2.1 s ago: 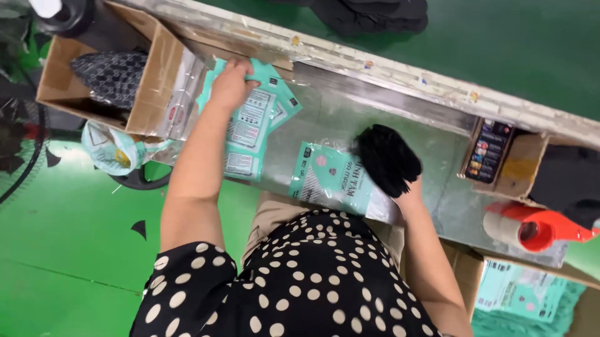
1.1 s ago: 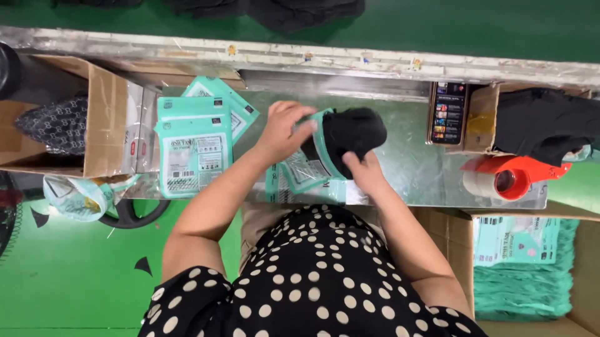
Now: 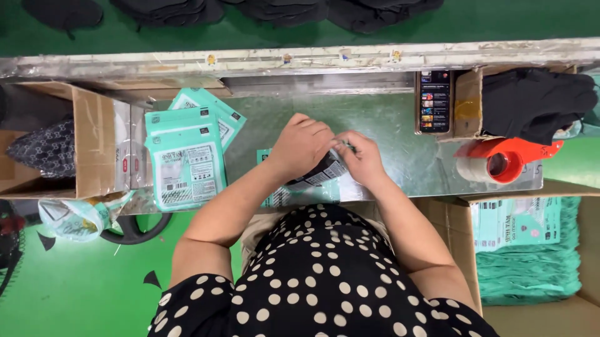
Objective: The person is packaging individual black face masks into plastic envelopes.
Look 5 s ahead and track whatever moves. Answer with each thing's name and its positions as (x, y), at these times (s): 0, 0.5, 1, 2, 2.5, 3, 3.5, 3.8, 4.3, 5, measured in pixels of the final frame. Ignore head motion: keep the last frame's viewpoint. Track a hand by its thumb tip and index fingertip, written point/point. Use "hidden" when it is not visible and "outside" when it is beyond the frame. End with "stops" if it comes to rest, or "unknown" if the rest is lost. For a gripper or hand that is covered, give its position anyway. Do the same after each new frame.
stack of black face masks: (317, 167) (413, 84) outside hidden hidden hidden hidden hidden hidden hidden
teal plastic mask envelope: (317, 168) (424, 77) outside hidden hidden hidden hidden hidden hidden hidden
stack of black face masks: (384, 13) (384, 13) (380, 29) (340, 145) (349, 136) (338, 156) (344, 151) (331, 145) (310, 171) (309, 175)
teal plastic mask envelope: (186, 167) (186, 167) (186, 167) (186, 167) (197, 187) (200, 168) (278, 148) (303, 173) (317, 168) (313, 173)
left hand: (332, 146)/(329, 143) (364, 42)/(357, 23) (395, 49)/(406, 36) (317, 160)/(327, 129) (204, 151)/(182, 141) (217, 142)/(204, 143) (306, 177)/(315, 175) (296, 134)/(292, 131) (321, 139)/(317, 134) (324, 148)/(320, 145)
right hand: (336, 146)/(334, 142) (459, 104)/(450, 100) (423, 130)/(443, 107) (325, 174)/(333, 135) (341, 156)/(336, 140) (345, 162)/(349, 146) (318, 167)/(319, 158) (332, 160)/(326, 150) (341, 165)/(343, 157) (333, 158)/(330, 149)

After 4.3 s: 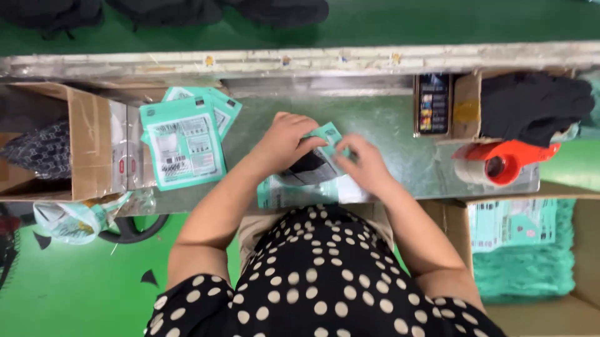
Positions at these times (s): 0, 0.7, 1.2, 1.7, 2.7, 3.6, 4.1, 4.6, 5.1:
stack of black face masks: (305, 164) (303, 168) (477, 44) outside stops
teal plastic mask envelope: (311, 161) (308, 166) (460, 38) outside stops
stack of black face masks: (278, 11) (278, 11) (278, 11) (416, 136) (354, 142) (328, 140) (283, 168) (293, 177) (297, 175)
teal plastic mask envelope: (183, 142) (183, 142) (183, 142) (183, 142) (172, 155) (274, 169) (276, 171) (280, 181) (280, 180)
left hand: (315, 131)/(311, 127) (319, 141)/(315, 137) (351, 20)/outside (377, 138)/(412, 119) (194, 121)/(184, 120) (292, 130)/(288, 135) (302, 137)/(295, 129) (316, 157)/(310, 151) (308, 150)/(306, 149)
right hand: (336, 159)/(338, 150) (328, 152)/(324, 143) (438, 113)/(427, 112) (412, 135)/(428, 111) (347, 152)/(343, 141) (337, 156)/(333, 143) (323, 166)/(323, 158) (322, 156)/(318, 151) (326, 149)/(324, 145)

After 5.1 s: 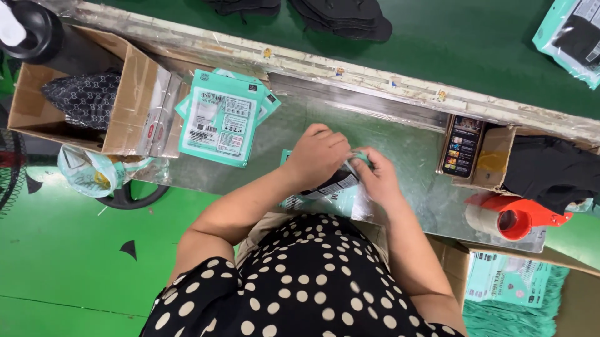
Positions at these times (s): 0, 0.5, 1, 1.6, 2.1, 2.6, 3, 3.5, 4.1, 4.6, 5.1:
stack of black face masks: (333, 178) (490, 93) outside stops
teal plastic mask envelope: (335, 178) (471, 86) outside stops
stack of black face masks: (341, 17) (341, 17) (405, 153) (356, 159) (362, 151) (368, 151) (339, 159) (323, 180) (327, 178) hidden hidden
teal plastic mask envelope: (221, 119) (221, 119) (221, 119) (221, 119) (221, 111) (300, 132) (313, 172) (326, 179) (332, 178) hidden hidden
left hand: (344, 156)/(342, 155) (368, 50)/(361, 6) (366, 171)/(391, 148) (316, 142)/(323, 127) (242, 95)/(230, 89) (320, 170)/(332, 165) (318, 136)/(321, 137) (339, 164)/(337, 155) (337, 154)/(335, 151) (327, 160)/(327, 139) (326, 60)/(321, 25)
right hand: (355, 159)/(354, 156) (453, 143)/(444, 136) (387, 162)/(401, 142) (361, 163)/(358, 145) (351, 163)/(358, 144) (339, 167)/(343, 153) (340, 175)/(339, 161) (345, 169)/(348, 153) (347, 165)/(346, 163) (455, 135)/(462, 138) (401, 159)/(421, 140)

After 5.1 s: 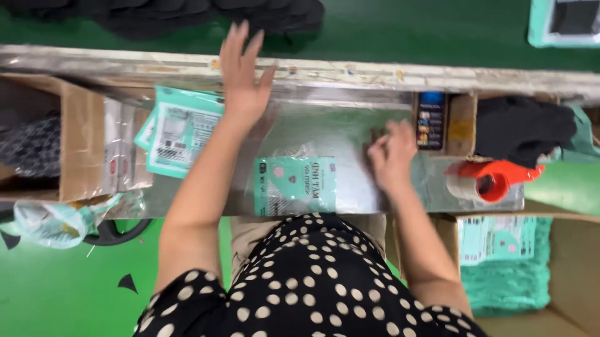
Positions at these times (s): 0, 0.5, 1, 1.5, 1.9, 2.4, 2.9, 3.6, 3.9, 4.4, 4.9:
stack of black face masks: (270, 15) (327, 84) (312, 141) (304, 165) (308, 159) (322, 172) (313, 170) (313, 167) (327, 150) (321, 163) (318, 162)
teal plastic mask envelope: (186, 133) (186, 133) (186, 133) (186, 133) (186, 133) (186, 133) (186, 133) (181, 156) (246, 133) (278, 183) (283, 180)
single black face mask: hidden hidden (342, 237) (327, 230) (458, 146) hidden hidden hidden hidden hidden hidden
left hand: (275, 68)/(260, 35) (312, 98)/(330, 91) (304, 147)/(302, 112) (289, 184)/(285, 169) (292, 166)/(281, 146) (298, 180)/(299, 153) (300, 186)/(301, 139) (204, 126)/(194, 123) (271, 169)/(275, 164) (280, 150)/(281, 144) (278, 150)/(276, 150)
right hand: (373, 149)/(388, 127) (345, 147)/(378, 122) (329, 151)/(349, 121) (319, 226)/(316, 191) (426, 190)/(419, 191) (330, 188)/(373, 146) (312, 190)/(320, 156) (322, 166)/(323, 153) (315, 167)/(316, 155) (321, 178)/(319, 159) (318, 179)/(314, 171)

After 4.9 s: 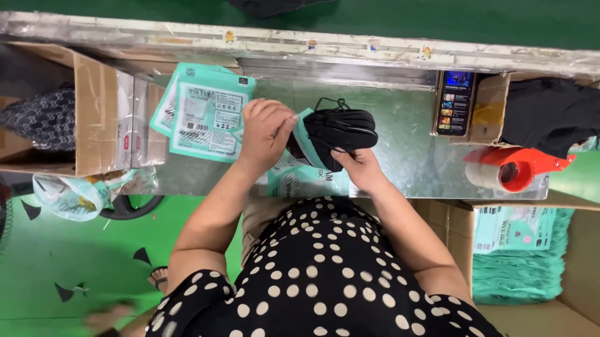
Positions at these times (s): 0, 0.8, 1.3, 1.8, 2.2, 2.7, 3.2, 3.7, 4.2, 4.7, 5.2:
stack of black face masks: (337, 134) (300, 158) (306, 167) (297, 171) (303, 130) (512, 79) (402, 97) (360, 106) (365, 112) (353, 109) (346, 110)
teal plastic mask envelope: (300, 150) (312, 154) (306, 165) (298, 168) (286, 149) (218, 114) (216, 121) stops
left hand: (295, 119)/(293, 119) (309, 140)/(305, 128) (304, 139)/(302, 135) (301, 143)/(301, 136) (277, 133)/(271, 132) (204, 80)/(174, 65) (272, 115)/(267, 90) (346, 146)/(348, 113) (333, 140)/(335, 117) (317, 137)/(328, 113) (312, 135)/(331, 109)
right hand: (334, 153)/(331, 145) (322, 154)/(323, 140) (330, 163)/(320, 146) (315, 173)/(316, 158) (323, 154)/(320, 143) (479, 106)/(499, 74) (428, 113)/(434, 114) (375, 124)/(373, 110) (383, 129)/(388, 107) (394, 120)/(394, 104) (391, 122)/(388, 109)

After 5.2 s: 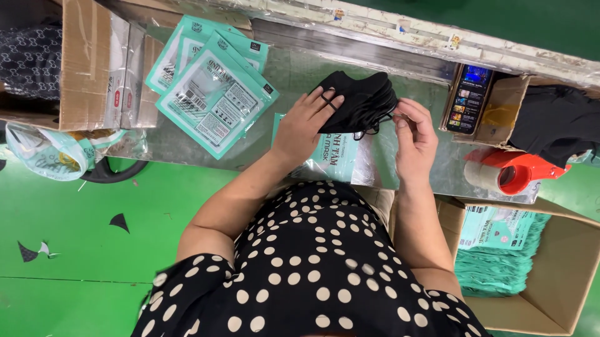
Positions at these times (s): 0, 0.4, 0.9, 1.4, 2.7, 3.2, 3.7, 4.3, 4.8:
stack of black face masks: (356, 101) (350, 99) (342, 98) (349, 131) (378, 116) (358, 134) (346, 140) (331, 149) outside
teal plastic mask envelope: (217, 95) (217, 95) (217, 95) (217, 95) (308, 107) (304, 122) (317, 138) (343, 151) (594, 34)
left hand: (316, 122)/(341, 98) (312, 122)/(338, 98) (317, 118)/(339, 103) (323, 147)/(328, 114) (313, 144)/(322, 142) (320, 116)/(316, 115) (353, 140)/(353, 141) (346, 130)/(345, 125) (427, 7)/outside
right hand: (399, 121)/(399, 107) (397, 123)/(397, 107) (396, 122)/(396, 107) (349, 148)/(353, 119) (361, 127)/(365, 118) (330, 144)/(336, 124) (313, 156)/(313, 147) (340, 134)/(339, 127) (479, 116)/(468, 99)

